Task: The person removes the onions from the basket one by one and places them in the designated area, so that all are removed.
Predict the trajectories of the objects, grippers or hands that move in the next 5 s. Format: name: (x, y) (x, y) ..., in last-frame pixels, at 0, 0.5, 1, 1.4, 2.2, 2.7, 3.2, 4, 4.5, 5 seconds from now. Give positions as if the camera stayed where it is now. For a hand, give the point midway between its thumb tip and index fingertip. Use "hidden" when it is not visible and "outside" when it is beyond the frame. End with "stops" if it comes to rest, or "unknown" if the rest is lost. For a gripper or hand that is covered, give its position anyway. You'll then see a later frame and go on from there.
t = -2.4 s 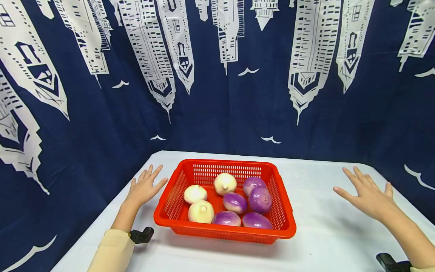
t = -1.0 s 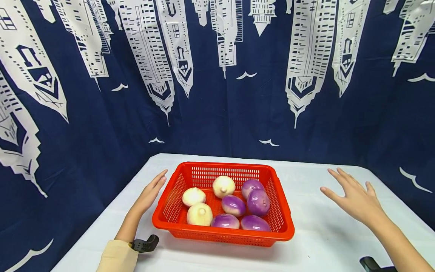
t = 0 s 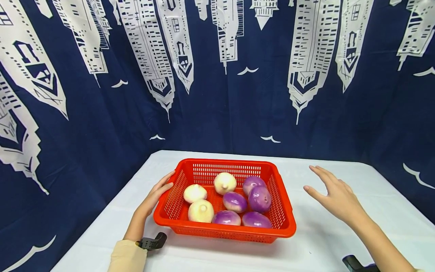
right hand: (312, 176) (300, 175) (289, 174) (276, 180) (261, 188) (258, 192) (259, 196) (262, 202) (257, 199) (255, 192)

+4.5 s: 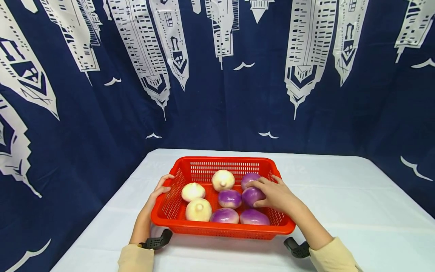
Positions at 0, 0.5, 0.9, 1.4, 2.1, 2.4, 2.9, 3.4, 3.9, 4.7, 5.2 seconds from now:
round purple onion: (254, 196) (254, 192) (256, 185) (265, 177) (282, 172) (293, 169) (304, 172) (304, 181) (302, 187) stops
right hand: (255, 196) (253, 190) (256, 181) (269, 171) (290, 164) (302, 161) (314, 164) (315, 175) (313, 182) (318, 173) (317, 162)

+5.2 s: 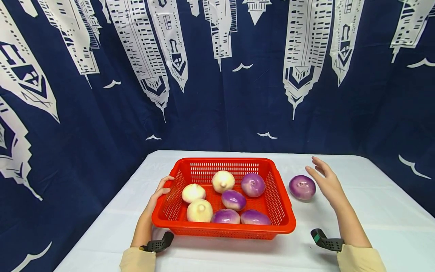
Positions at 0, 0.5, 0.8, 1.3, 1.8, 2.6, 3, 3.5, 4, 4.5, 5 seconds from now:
right hand: (316, 161) (306, 157) (295, 160) (275, 170) (257, 185) (248, 203) (248, 211) (247, 214) (246, 220) (244, 220) (243, 216)

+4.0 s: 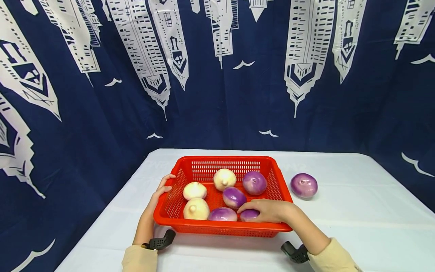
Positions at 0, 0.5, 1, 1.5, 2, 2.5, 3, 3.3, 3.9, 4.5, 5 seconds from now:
flat purple onion: (254, 216) (252, 215) (251, 213) (252, 209) (256, 203) (267, 191) (282, 179) (292, 175) (318, 170) (333, 179) (333, 185)
right hand: (247, 218) (245, 218) (244, 215) (244, 208) (250, 203) (262, 193) (276, 183) (286, 176) (312, 167) (328, 172) (328, 178)

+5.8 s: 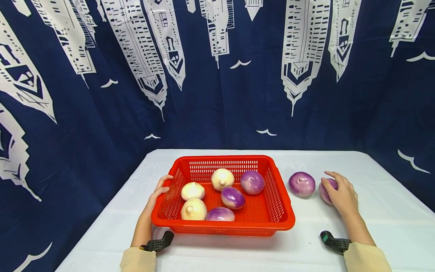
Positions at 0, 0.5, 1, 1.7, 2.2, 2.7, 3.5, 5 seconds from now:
right hand: (330, 175) (329, 168) (324, 161) (300, 155) (274, 167) (255, 179) (236, 197) (218, 210)

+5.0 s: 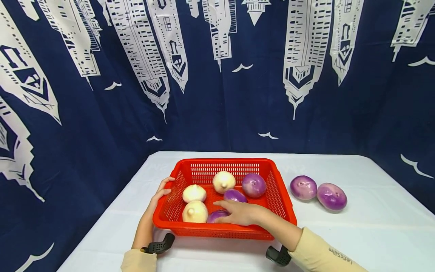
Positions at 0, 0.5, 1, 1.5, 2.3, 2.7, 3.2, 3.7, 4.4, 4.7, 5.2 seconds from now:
flat purple onion: (221, 219) (220, 219) (220, 216) (218, 210) (230, 189) (241, 185) (258, 177) (279, 176) (314, 175) (335, 177) (357, 184)
right hand: (219, 213) (219, 216) (218, 216) (216, 208) (230, 186) (241, 182) (260, 176) (281, 173) (320, 171) (341, 171) (362, 178)

